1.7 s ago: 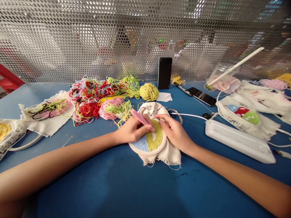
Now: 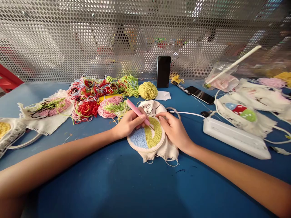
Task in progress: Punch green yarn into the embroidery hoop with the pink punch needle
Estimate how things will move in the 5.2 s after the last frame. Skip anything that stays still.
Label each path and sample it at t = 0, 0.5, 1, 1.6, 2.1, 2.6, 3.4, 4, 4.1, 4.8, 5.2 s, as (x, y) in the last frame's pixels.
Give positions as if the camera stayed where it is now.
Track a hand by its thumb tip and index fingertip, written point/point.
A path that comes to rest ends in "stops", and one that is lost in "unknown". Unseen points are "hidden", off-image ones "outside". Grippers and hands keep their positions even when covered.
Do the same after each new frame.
pink punch needle: (138, 113) (138, 113) (141, 119) (137, 113) (144, 129) (143, 124) (143, 121) (144, 121) (143, 120) (136, 116) (139, 120)
left hand: (147, 116)/(148, 123) (148, 118)/(147, 124) (152, 125)/(152, 129) (147, 116)/(145, 121) (154, 137)/(154, 137) (154, 133)/(154, 134) (153, 130)/(152, 129) (153, 129)/(152, 129) (152, 126)/(150, 129) (143, 116)/(142, 121) (148, 126)/(146, 129)

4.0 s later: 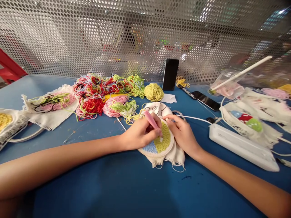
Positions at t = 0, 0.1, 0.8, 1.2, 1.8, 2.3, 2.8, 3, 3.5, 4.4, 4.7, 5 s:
pink punch needle: (153, 122) (152, 122) (145, 116) (148, 121) (156, 131) (147, 117) (149, 120) (153, 126) (151, 121) (155, 130) stops
left hand: (162, 131)/(160, 132) (161, 129)/(159, 131) (152, 117)/(150, 122) (158, 128)/(155, 131) (164, 141)/(161, 141) (157, 124)/(156, 130) (159, 131)/(158, 135) (161, 138)/(160, 140) (161, 131)/(160, 136) (164, 142)/(161, 143) stops

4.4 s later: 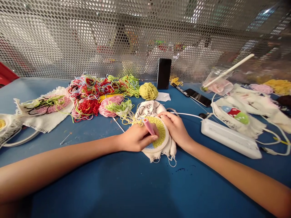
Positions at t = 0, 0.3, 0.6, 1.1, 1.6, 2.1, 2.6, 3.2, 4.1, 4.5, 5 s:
pink punch needle: (150, 127) (150, 127) (149, 128) (149, 128) (149, 128) (140, 125) (137, 119) (139, 117) (135, 105) (128, 104) (128, 107)
embroidery hoop with green and blue stitching: (151, 134) (151, 134) (150, 134) (150, 133) (150, 134) (146, 121) (148, 114) (165, 133) (151, 131) stops
loose tangle of green yarn: (121, 108) (121, 108) (121, 108) (121, 108) (121, 108) (121, 108) (121, 108) (106, 132) (126, 142) stops
left hand: (158, 138)/(156, 140) (157, 138)/(155, 139) (157, 138)/(156, 139) (157, 138)/(155, 139) (157, 138)/(156, 140) (151, 125)/(155, 126) (152, 117)/(156, 116) (162, 120)/(164, 121) (145, 112)/(145, 115) (139, 109)/(139, 112) (139, 113)/(139, 116)
right hand: (162, 116)/(156, 117) (162, 116)/(156, 116) (162, 116)/(156, 117) (162, 116)/(156, 117) (160, 117)/(157, 119) (163, 118)/(161, 105) (162, 116)/(162, 116) (179, 112)/(164, 102) (160, 116)/(151, 111) (156, 114)/(149, 110) (156, 114)/(149, 110)

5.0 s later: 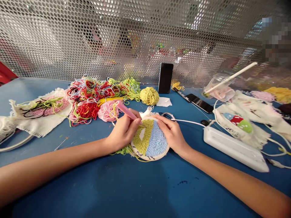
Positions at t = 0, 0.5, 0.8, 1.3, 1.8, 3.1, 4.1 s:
pink punch needle: (128, 113) (139, 119) (126, 113) (126, 113) (142, 127) (129, 116) (125, 114)
left hand: (140, 120)/(140, 123) (146, 128)/(147, 130) (138, 120)/(139, 123) (138, 120)/(138, 125) (147, 131)/(147, 134) (140, 124)/(141, 129) (138, 122)/(138, 127)

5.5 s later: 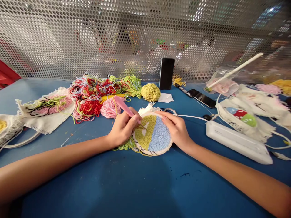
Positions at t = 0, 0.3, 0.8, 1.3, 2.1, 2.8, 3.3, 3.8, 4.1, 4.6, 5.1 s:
pink punch needle: (127, 110) (129, 112) (141, 127) (139, 123) (141, 120) (156, 97) (187, 81) (193, 105) (193, 110) (176, 123) (171, 135)
embroidery hoop with green and blue stitching: (152, 134) (153, 134) (154, 134) (153, 134) (154, 132) (177, 105) (184, 98) (176, 106) (172, 109) (165, 116) (161, 123)
loose tangle of green yarn: (127, 145) (127, 145) (127, 145) (127, 145) (127, 145) (127, 145) (138, 131) (124, 100) (123, 103) stops
left hand: (138, 117)/(140, 122) (140, 120)/(141, 126) (148, 134)/(148, 136) (148, 131)/(149, 133) (148, 129)/(149, 130) (142, 120)/(145, 120) (140, 135)/(144, 128) (114, 89)/(120, 90) (148, 171)/(170, 172) (156, 146)/(166, 108) (130, 93)/(141, 78)
right hand: (162, 117)/(155, 113) (162, 117)/(155, 112) (164, 118)/(156, 113) (164, 117)/(156, 112) (164, 115)/(156, 111) (197, 89)/(187, 85) (198, 87)/(192, 84) (188, 93)/(183, 89) (184, 96)/(178, 93) (182, 101)/(175, 99) (175, 106)/(168, 104)

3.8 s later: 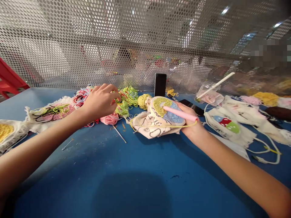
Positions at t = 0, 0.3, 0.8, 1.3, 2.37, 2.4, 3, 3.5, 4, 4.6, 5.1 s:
pink punch needle: (180, 114) (180, 118) (166, 129) (162, 139) (165, 138) (168, 136) (160, 146) (159, 146) (162, 143) (164, 143) (160, 143)
embroidery hoop with green and blue stitching: (166, 114) (163, 117) (156, 123) (153, 129) (151, 129) (151, 129) (151, 134) (150, 134) (149, 133) (150, 134) (149, 137)
left hand: (114, 100)/(119, 100) (140, 169)/(159, 170) (147, 147)/(154, 115) (127, 103)/(136, 92) (149, 151)/(160, 145) (148, 149)/(159, 142) (142, 132)/(143, 132) (143, 147)/(141, 151) (146, 153)/(149, 149) (149, 148)/(144, 143) (142, 141)/(139, 139)
right hand: (176, 103)/(171, 101) (172, 106)/(168, 104) (170, 110)/(165, 108) (164, 114)/(159, 113) (161, 116)/(156, 116) (161, 117)/(156, 116) (161, 119)/(155, 117) (160, 119)/(154, 118) (159, 119)/(153, 118) (159, 120)/(154, 119) (158, 121)/(153, 120)

